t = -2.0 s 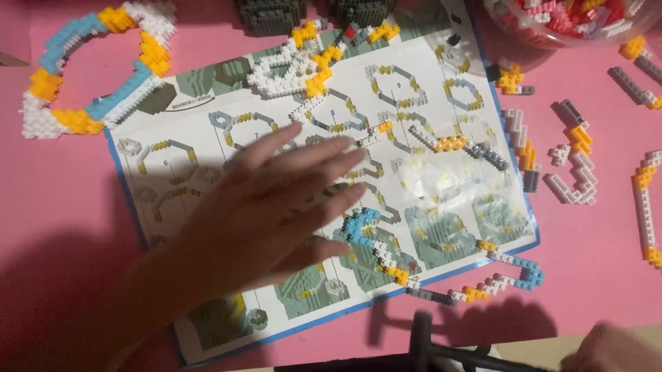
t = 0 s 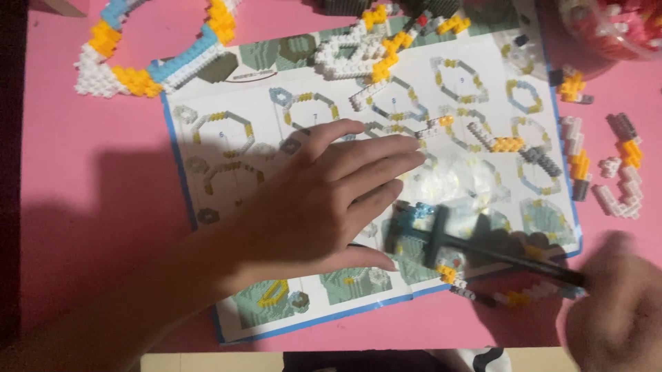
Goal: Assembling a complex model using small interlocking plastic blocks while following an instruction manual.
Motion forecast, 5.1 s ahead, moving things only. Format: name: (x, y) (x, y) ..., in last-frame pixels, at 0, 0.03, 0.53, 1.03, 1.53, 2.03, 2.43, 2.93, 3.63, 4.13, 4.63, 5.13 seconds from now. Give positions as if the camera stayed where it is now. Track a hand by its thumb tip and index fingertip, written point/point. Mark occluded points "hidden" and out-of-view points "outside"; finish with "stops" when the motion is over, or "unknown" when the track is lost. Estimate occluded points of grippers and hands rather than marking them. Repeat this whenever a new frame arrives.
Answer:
small black hammer: (486, 251) (506, 255) (528, 288) (555, 332) (502, 321) outside (516, 333) (580, 367) (582, 321) (646, 360) outside (543, 299)
left hand: (391, 268)/(391, 187) (391, 267)/(391, 189) (382, 263)/(428, 197) (386, 259)/(418, 215) (392, 253)/(417, 218) (405, 244)/(421, 219) (408, 243)/(429, 218) (410, 245)/(423, 219) (407, 246)/(425, 218) (407, 244)/(422, 219) (395, 259)/(414, 238) (402, 264)/(419, 239)
right hand: (606, 263)/(594, 304) (615, 293)/(612, 304) (622, 332)/(624, 322) (618, 371)/(638, 349) (608, 344)/outside outside (620, 364)/outside outside outside/(628, 365) outside outside outside/(628, 355)

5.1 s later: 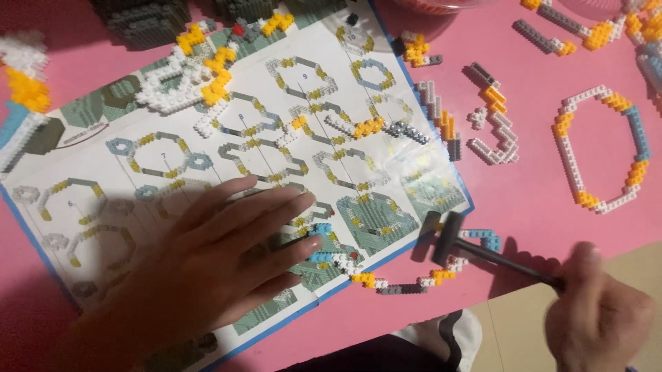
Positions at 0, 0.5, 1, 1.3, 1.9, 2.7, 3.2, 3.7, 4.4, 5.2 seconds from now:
small black hammer: (484, 254) (545, 181) (238, 155) (225, 151) (233, 135) stops
hook-shaped white, yellow and gray block strip: (496, 115) (496, 115) (496, 115) (496, 115) (496, 115) (496, 115) (496, 115) (496, 115) (537, 145) (386, 242)
left hand: (300, 277)/(305, 250) (294, 270)/(295, 234) (300, 272)/(289, 239) (304, 262)/(291, 236) (368, 345)/(385, 283) (197, 132)/(207, 91) unknown
right hand: (595, 249)/(565, 287) (596, 244)/(559, 257) (284, 184)/(301, 166) (299, 161)/(254, 111) (610, 179)/(600, 184) (551, 202)/(536, 214) (549, 199)/(532, 210) (514, 194)/(535, 167) (604, 164)/(584, 165) (382, 292)/(375, 277)

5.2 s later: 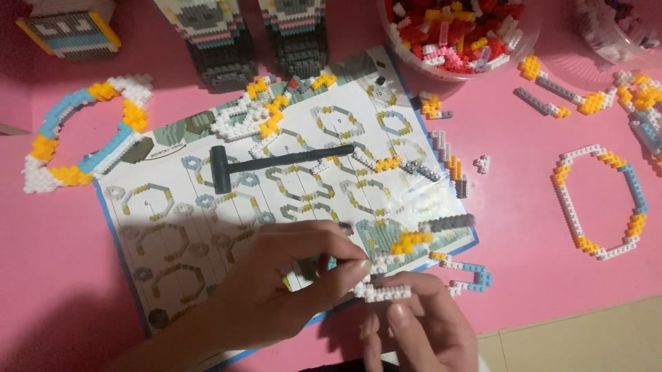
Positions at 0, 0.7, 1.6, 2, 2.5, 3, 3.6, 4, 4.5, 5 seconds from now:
hook-shaped white, yellow and gray block strip: (393, 256) (391, 299) (366, 221) (362, 215) (325, 190) (347, 166) (346, 249) (342, 259) (341, 111) (332, 118)
left hand: (363, 264)/(359, 281) (369, 297)/(349, 310) (343, 260)/(335, 226) (338, 252)/(327, 212) (293, 238)/(278, 198) (312, 152)/(328, 114) (343, 223)/(359, 177) (333, 230)/(348, 182) (173, 105)/(186, 108) (219, 133)/(218, 125)
right hand: (388, 305)/(382, 293) (397, 336)/(410, 262) (411, 226)/(414, 205) (414, 224)/(418, 206) (394, 185)/(414, 197) (339, 251)/(358, 251) (373, 251)/(347, 202) (360, 268)/(334, 213) (352, 124)/(360, 75) (424, 179)/(443, 199)

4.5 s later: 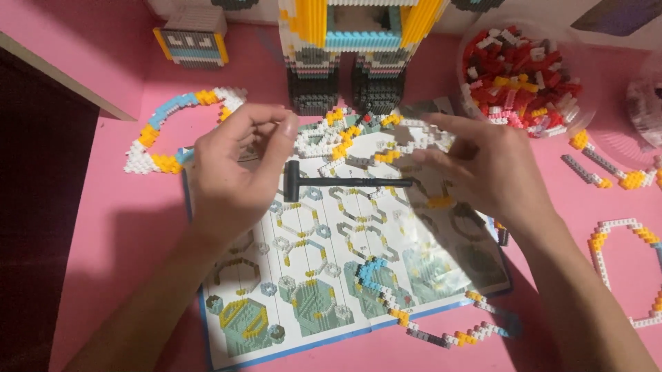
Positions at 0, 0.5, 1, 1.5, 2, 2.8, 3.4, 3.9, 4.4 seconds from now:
straight white, yellow and gray block strip: (498, 227) (498, 227) (498, 227) (499, 206) (472, 269) (436, 283) (449, 262) (441, 261) (443, 261)
left hand: (290, 125)/(293, 127) (313, 152)/(314, 145) (386, 264)/(383, 243) (379, 309)/(378, 256) (384, 309)/(385, 255) (383, 316)/(372, 259) (390, 300)/(378, 255) (392, 293)/(362, 259) (386, 296)/(354, 260)
right hand: (416, 161)/(428, 119) (478, 222)/(493, 243) (538, 252)/(542, 263) (504, 237)/(518, 236) (492, 304)/(494, 296) (448, 312)/(452, 316) (436, 313)/(456, 294) (430, 298)/(447, 280) (444, 293)/(460, 287)

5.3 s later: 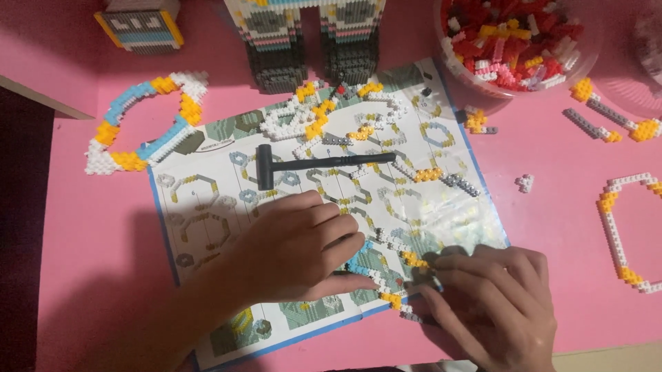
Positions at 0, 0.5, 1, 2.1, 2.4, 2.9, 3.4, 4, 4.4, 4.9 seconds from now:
straight white, yellow and gray block strip: (407, 254) (405, 255) (404, 257) (413, 261) (414, 261) (403, 252) (411, 242) (491, 221) (542, 207) hidden
small yellow block cluster with gray tip: (478, 125) (478, 125) (478, 125) (478, 125) (478, 125) (478, 125) (478, 125) (478, 125) (478, 125) (469, 143)
left hand: (373, 289)/(340, 250) (373, 300)/(364, 236) (378, 319)/(387, 228) (380, 312)/(390, 232) (385, 292)/(390, 231) (388, 254)/(373, 232) (412, 243)/(402, 237) (485, 319)/(486, 310) (423, 244)/(411, 223) (389, 233)/(385, 212)
right hand: (419, 292)/(438, 275) (422, 283)/(430, 269) (416, 284)/(418, 261) (562, 280)/(535, 288) (578, 278)/(541, 297) (580, 280)/(546, 295) (548, 276)/(528, 293) (477, 327)/(476, 306) (564, 216)/(591, 209) (476, 127)/(481, 111)

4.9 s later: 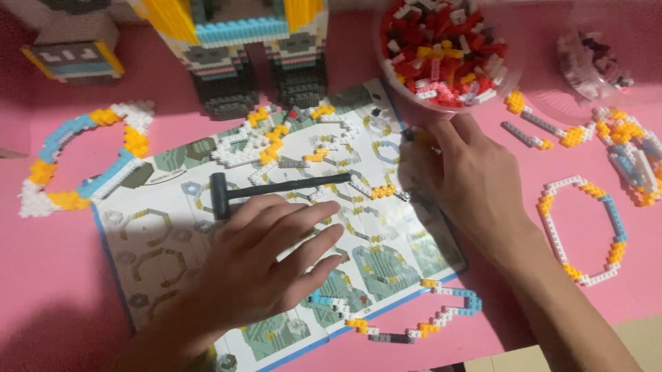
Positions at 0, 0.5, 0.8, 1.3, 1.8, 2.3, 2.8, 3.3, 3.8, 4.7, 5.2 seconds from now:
small yellow block cluster with gray tip: (419, 159) (409, 177) (413, 182) (416, 187) stops
small yellow and white block piece: hidden hidden hidden (406, 277) (400, 276) (404, 270) (402, 253) (402, 253) (406, 253) (422, 278) hidden
left hand: (345, 253)/(337, 236) (342, 247)/(332, 232) (337, 246)/(326, 233) (336, 250)/(331, 231) (371, 271)/(360, 263) (384, 266)/(392, 264) (399, 230)/(390, 236) (388, 215)/(380, 226) (395, 239)/(391, 232) (409, 273)/(405, 270) outside/(309, 359)
right hand: (424, 143)/(427, 128) (406, 183)/(415, 173) (426, 181)/(435, 175) (413, 300)/(411, 278) (438, 307)/(453, 278) (427, 298)/(435, 280) (419, 299)/(430, 281) (421, 300)/(433, 283) (424, 299)/(439, 284) (491, 318)/(478, 303) outside

